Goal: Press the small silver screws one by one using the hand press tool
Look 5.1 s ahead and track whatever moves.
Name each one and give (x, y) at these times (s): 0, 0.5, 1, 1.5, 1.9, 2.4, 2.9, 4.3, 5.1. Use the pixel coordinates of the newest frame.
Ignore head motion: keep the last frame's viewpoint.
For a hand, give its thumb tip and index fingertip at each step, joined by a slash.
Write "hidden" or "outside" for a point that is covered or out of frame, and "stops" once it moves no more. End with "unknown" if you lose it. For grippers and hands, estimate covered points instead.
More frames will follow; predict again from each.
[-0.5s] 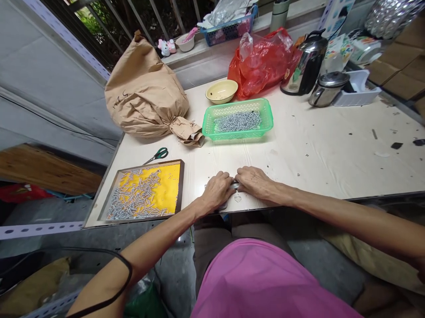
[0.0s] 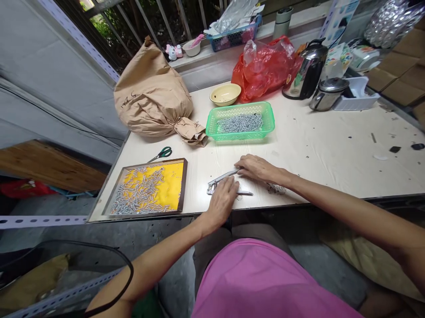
silver hand press pliers: (226, 183) (218, 193) (211, 198) (211, 198) (218, 192) (222, 190) (223, 189) (234, 185) (225, 187)
left hand: (237, 195)/(241, 185) (240, 230)/(244, 221) (151, 194)/(155, 193) (160, 188)/(163, 190) (210, 200)/(209, 203) (216, 200)/(209, 210) (218, 202)/(210, 208) (235, 194)/(236, 176) (241, 201)/(245, 194)
right hand: (238, 173)/(238, 171) (217, 201)/(217, 200) (206, 171)/(207, 173) (222, 183)/(223, 182) (232, 195)/(235, 198) (232, 194)/(235, 196) (235, 193)/(235, 196) (240, 197)/(235, 178) (239, 174)/(239, 174)

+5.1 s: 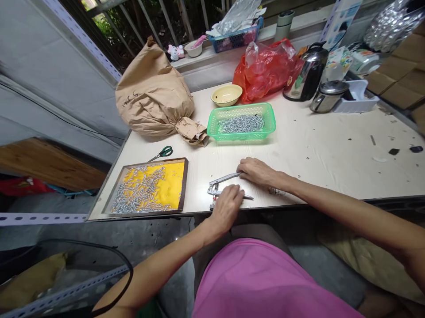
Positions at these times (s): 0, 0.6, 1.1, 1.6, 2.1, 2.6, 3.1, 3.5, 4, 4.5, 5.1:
silver hand press pliers: (226, 186) (216, 190) (209, 195) (217, 193) (221, 190) (221, 190) (221, 189) (220, 189) (220, 190) (229, 185) (232, 188)
small silver screw: hidden hidden hidden (202, 197) (211, 203) (211, 202) (211, 202) (211, 201) (210, 203) hidden hidden
left hand: (242, 200)/(246, 194) (235, 231)/(239, 224) (160, 186)/(165, 184) (201, 196)/(200, 202) (214, 200)/(208, 207) (215, 201)/(206, 207) (215, 202)/(208, 207) (217, 202)/(207, 207) (213, 200)/(206, 208) (229, 195)/(231, 176) (230, 192)/(228, 189)
right hand: (240, 174)/(239, 174) (212, 206)/(216, 207) (209, 128)/(206, 123) (227, 202)/(229, 199) (231, 197)/(233, 198) (231, 196)/(233, 197) (231, 197)/(233, 196) (233, 200)/(225, 171) (230, 194)/(231, 181) (236, 196)/(235, 179) (236, 191)/(237, 191)

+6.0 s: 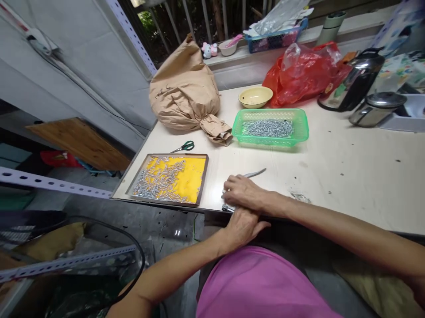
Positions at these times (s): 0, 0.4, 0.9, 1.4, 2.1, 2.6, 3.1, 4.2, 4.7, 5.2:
silver hand press pliers: (238, 193) (235, 194) (238, 197) (238, 197) (238, 192) (240, 192) (239, 190) (243, 190) (256, 190) (256, 192)
small silver screw: hidden hidden hidden hidden (208, 187) (228, 199) (230, 201) hidden hidden hidden
left hand: (270, 226)/(267, 206) (238, 208)/(240, 200) (176, 173)/(176, 174) (174, 177)/(175, 179) (206, 187)/(206, 188) (230, 198)/(225, 203) (232, 200)/(225, 206) (240, 198)/(240, 187) (254, 199)/(258, 180) (258, 197)/(253, 194)
right hand: (230, 200)/(231, 200) (218, 173)/(218, 176) (246, 152)/(242, 146) (260, 182)/(256, 180) (257, 198)/(254, 194) (253, 201)/(251, 201) (249, 197)/(247, 177) (252, 199)/(247, 183) (263, 202)/(264, 186) (263, 197)/(263, 199)

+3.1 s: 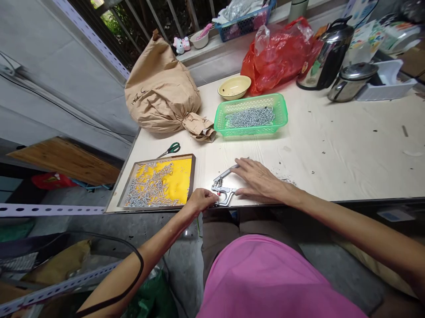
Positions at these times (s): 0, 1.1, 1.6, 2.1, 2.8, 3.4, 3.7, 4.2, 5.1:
silver hand press pliers: (227, 185) (230, 185) (244, 183) (244, 185) (228, 185) (228, 195) (227, 193) (227, 193) (230, 187)
left hand: (221, 197)/(214, 204) (228, 194)/(227, 183) (242, 192)/(244, 173) (245, 190)/(240, 187) (263, 217)/(260, 197) (261, 223)/(258, 201) (179, 188)/(182, 185) (164, 188)/(166, 192) (219, 194)/(217, 199)
right hand: (236, 191)/(232, 172) (239, 193)/(233, 178) (250, 193)/(251, 178) (250, 189)/(251, 191) (242, 165)/(243, 163) (197, 187)/(198, 189) (219, 117)/(222, 113) (240, 184)/(240, 184) (242, 195)/(242, 195)

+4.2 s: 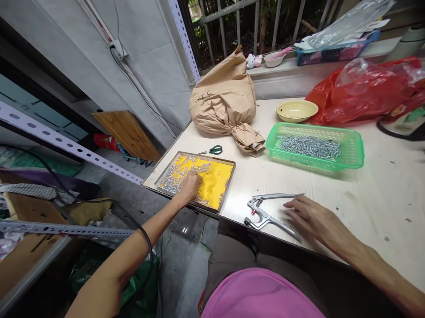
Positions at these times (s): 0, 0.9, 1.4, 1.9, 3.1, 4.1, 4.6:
silver hand press pliers: (267, 213) (270, 207) (270, 206) (270, 205) (271, 208) (282, 197) (268, 199)
left hand: (200, 181)/(200, 185) (255, 210)/(250, 213) (258, 214)/(250, 217) (260, 215)/(249, 217) (265, 212)/(262, 207) (283, 201)/(279, 197) (297, 231)/(299, 214)
right hand: (289, 210)/(284, 209) (285, 221)/(283, 222) (286, 221)/(282, 221) (285, 222)/(283, 220) (283, 221)/(286, 208) (289, 201)/(292, 201) (293, 191)/(291, 190)

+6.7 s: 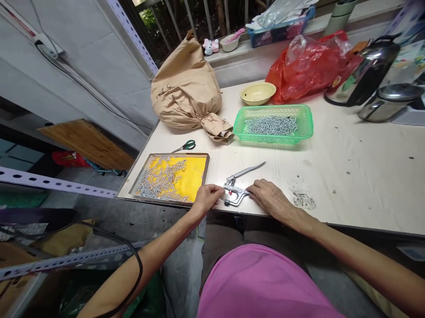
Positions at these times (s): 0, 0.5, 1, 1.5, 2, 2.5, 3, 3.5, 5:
silver hand press pliers: (240, 187) (242, 185) (241, 187) (241, 188) (241, 188) (251, 186) (252, 189) (248, 189) (233, 196)
small silver screw: (224, 191) (229, 195) (229, 200) (228, 200) (229, 201) hidden hidden hidden hidden
left hand: (226, 191)/(225, 194) (231, 194)/(229, 199) (230, 200)/(228, 204) (230, 200)/(228, 204) (229, 198)/(226, 202) (247, 196)/(251, 177) (255, 195)/(250, 190) (251, 200)/(255, 191) (179, 179)/(182, 182)
right hand: (250, 194)/(248, 194) (251, 193)/(249, 193) (250, 194)/(247, 193) (248, 200)/(242, 173) (247, 196)/(247, 181) (254, 198)/(254, 180) (252, 194)/(257, 192) (256, 190)/(259, 186) (253, 153)/(248, 142)

